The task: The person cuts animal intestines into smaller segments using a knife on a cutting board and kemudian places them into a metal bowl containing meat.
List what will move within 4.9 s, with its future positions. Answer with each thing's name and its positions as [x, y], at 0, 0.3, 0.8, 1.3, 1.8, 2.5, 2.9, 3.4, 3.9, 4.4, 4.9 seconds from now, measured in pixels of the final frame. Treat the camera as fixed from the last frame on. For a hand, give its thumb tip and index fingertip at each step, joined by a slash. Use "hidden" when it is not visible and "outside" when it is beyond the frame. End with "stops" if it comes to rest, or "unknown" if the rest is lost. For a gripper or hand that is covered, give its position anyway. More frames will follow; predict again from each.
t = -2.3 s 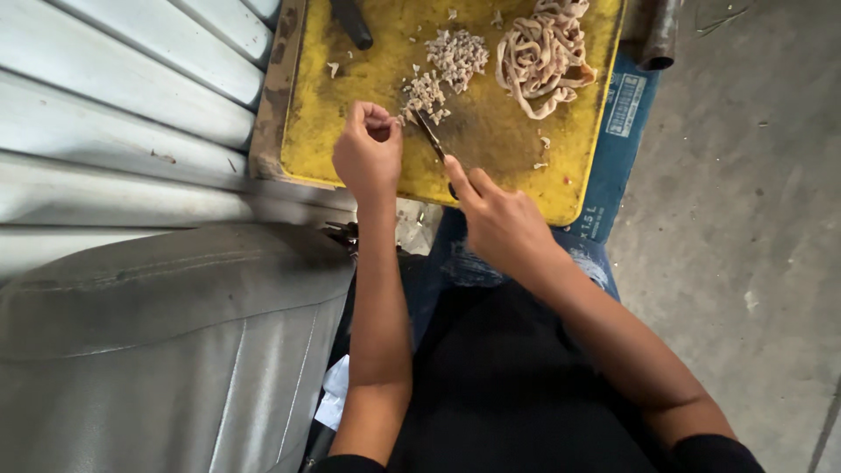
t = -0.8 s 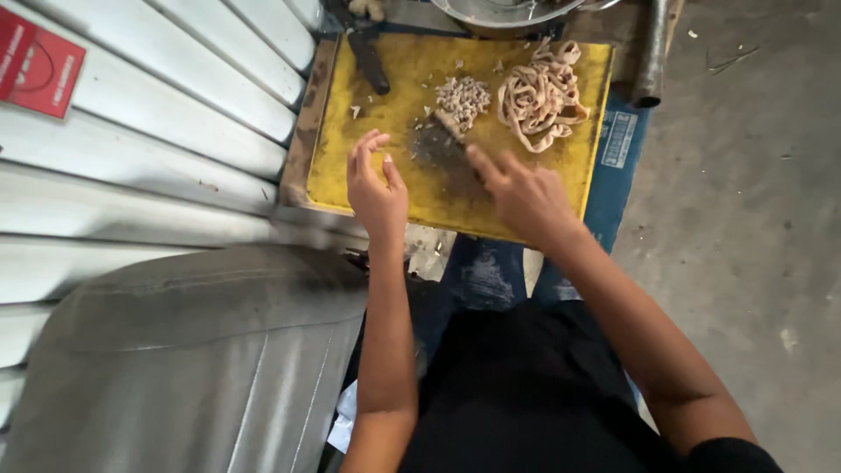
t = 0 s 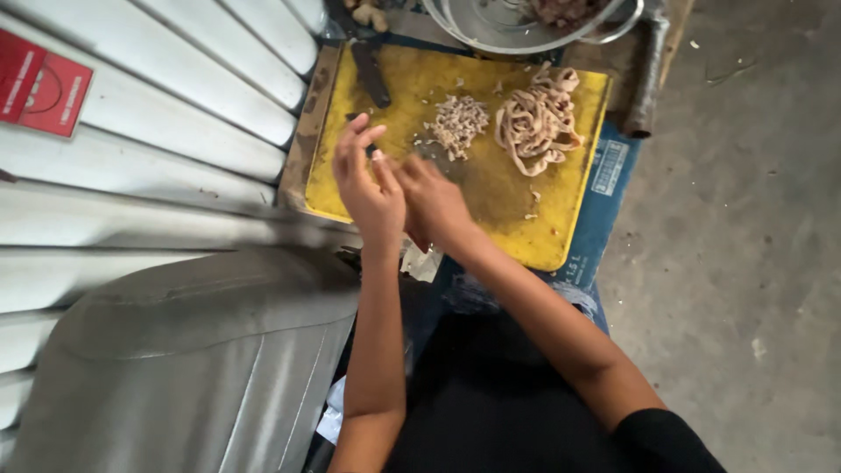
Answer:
pile of chopped intestine pieces: [457, 125] [457, 125] [443, 124] [428, 142] [428, 158] [494, 45] [488, 4] hidden hidden hidden hidden
long intestine strand: [518, 138] [518, 138] [518, 138] [518, 138] [518, 138] [518, 138] [518, 138] [518, 138] [518, 138] [487, 115] [422, 96]
left hand: [377, 154]/[379, 131] [422, 125]/[405, 101] [421, 128]/[410, 107] [412, 134]/[396, 112] [408, 135]/[403, 114] [451, 29]/outside outside outside [467, 110]/[470, 98] [463, 112]/[463, 109] [427, 65]/[420, 60]
right hand: [401, 206]/[382, 157] [435, 173]/[460, 117] [432, 126]/[469, 81] [420, 157]/[412, 130] [419, 153]/[424, 144] [496, 11]/[484, 18] outside outside [524, 124]/[526, 109] [552, 123]/[544, 108] [487, 142]/[485, 113]

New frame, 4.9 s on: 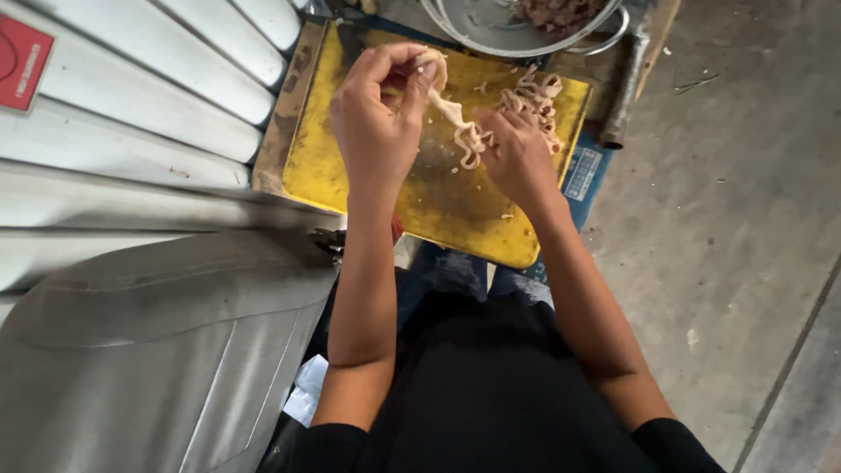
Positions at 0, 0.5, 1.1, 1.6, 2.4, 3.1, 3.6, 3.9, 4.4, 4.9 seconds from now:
red-handled knife: [396, 226] [396, 226] [396, 226] [396, 226] [396, 226] [396, 226] [367, 158] [423, 153] [522, 138] [522, 141]
long intestine strand: [451, 110] [403, 113] [422, 97] [464, 90] [438, 64] [402, 101] [326, 72] [316, 91] [426, 112] [420, 115]
left hand: [431, 64]/[424, 58] [425, 93]/[417, 92] [426, 95]/[419, 101] [478, 86]/[475, 84] [451, 58]/[455, 56] [420, 88]/[426, 78] [333, 56]/[355, 58] [308, 55]/[321, 38] [448, 128]/[445, 74] [458, 125]/[452, 106]
right hand: [479, 145]/[479, 116] [483, 149]/[468, 139] [498, 128]/[499, 122] [489, 86]/[495, 80] [476, 97]/[476, 53] [448, 101]/[450, 93] [377, 191]/[388, 157] [445, 177]/[451, 172] [537, 177]/[547, 159] [548, 177]/[533, 132]

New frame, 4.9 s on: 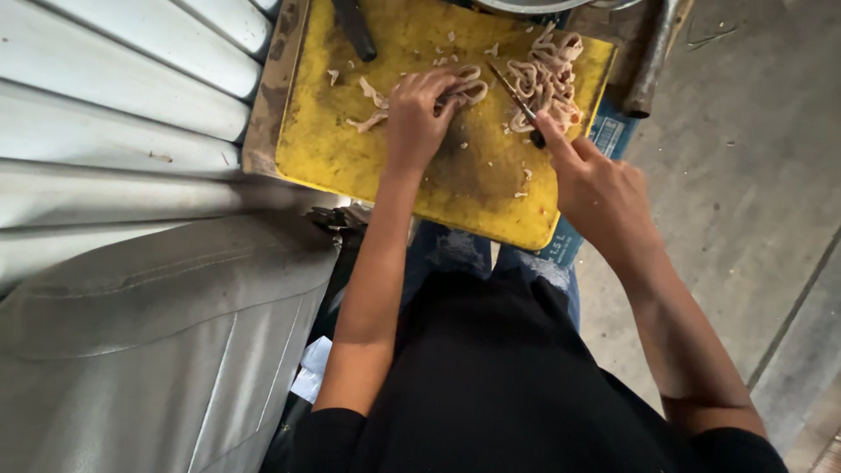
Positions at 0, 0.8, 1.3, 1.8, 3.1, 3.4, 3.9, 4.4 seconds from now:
red-handled knife: [536, 129] [528, 128] [510, 144] [516, 155] [534, 117] [530, 105] [497, 135] [501, 133]
long intestine strand: [420, 100] [419, 99] [413, 100] [412, 98] [416, 99] [417, 96] [403, 92] [403, 87]
left hand: [458, 99]/[452, 78] [471, 87]/[464, 77] [467, 86]/[461, 88] [463, 85]/[458, 83] [476, 92]/[467, 80] [477, 100]/[471, 93] [436, 88]/[425, 61] [396, 78]/[396, 68]
right hand: [558, 162]/[543, 112] [552, 170]/[539, 114] [530, 191]/[519, 130] [533, 206]/[522, 145] [538, 160]/[544, 101] [535, 152]/[545, 94] [514, 174]/[511, 123] [509, 171]/[509, 120]

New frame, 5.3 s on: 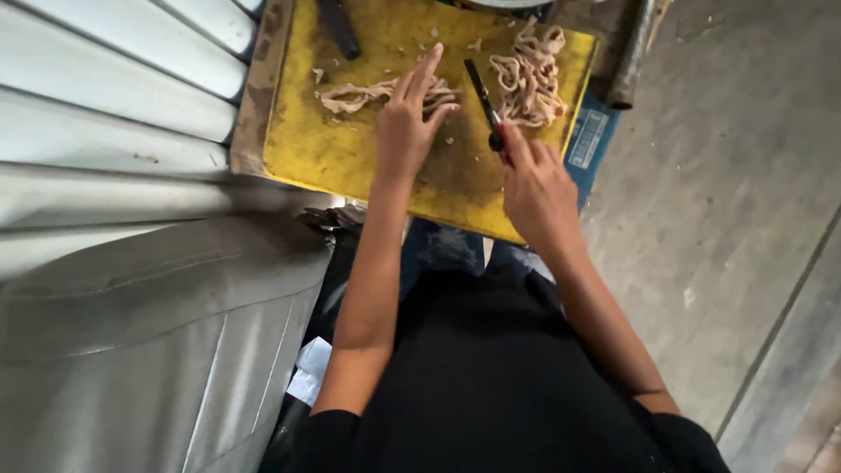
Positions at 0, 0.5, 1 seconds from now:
left hand: [452, 106]/[438, 59] [443, 102]/[440, 98] [450, 104]/[455, 91]

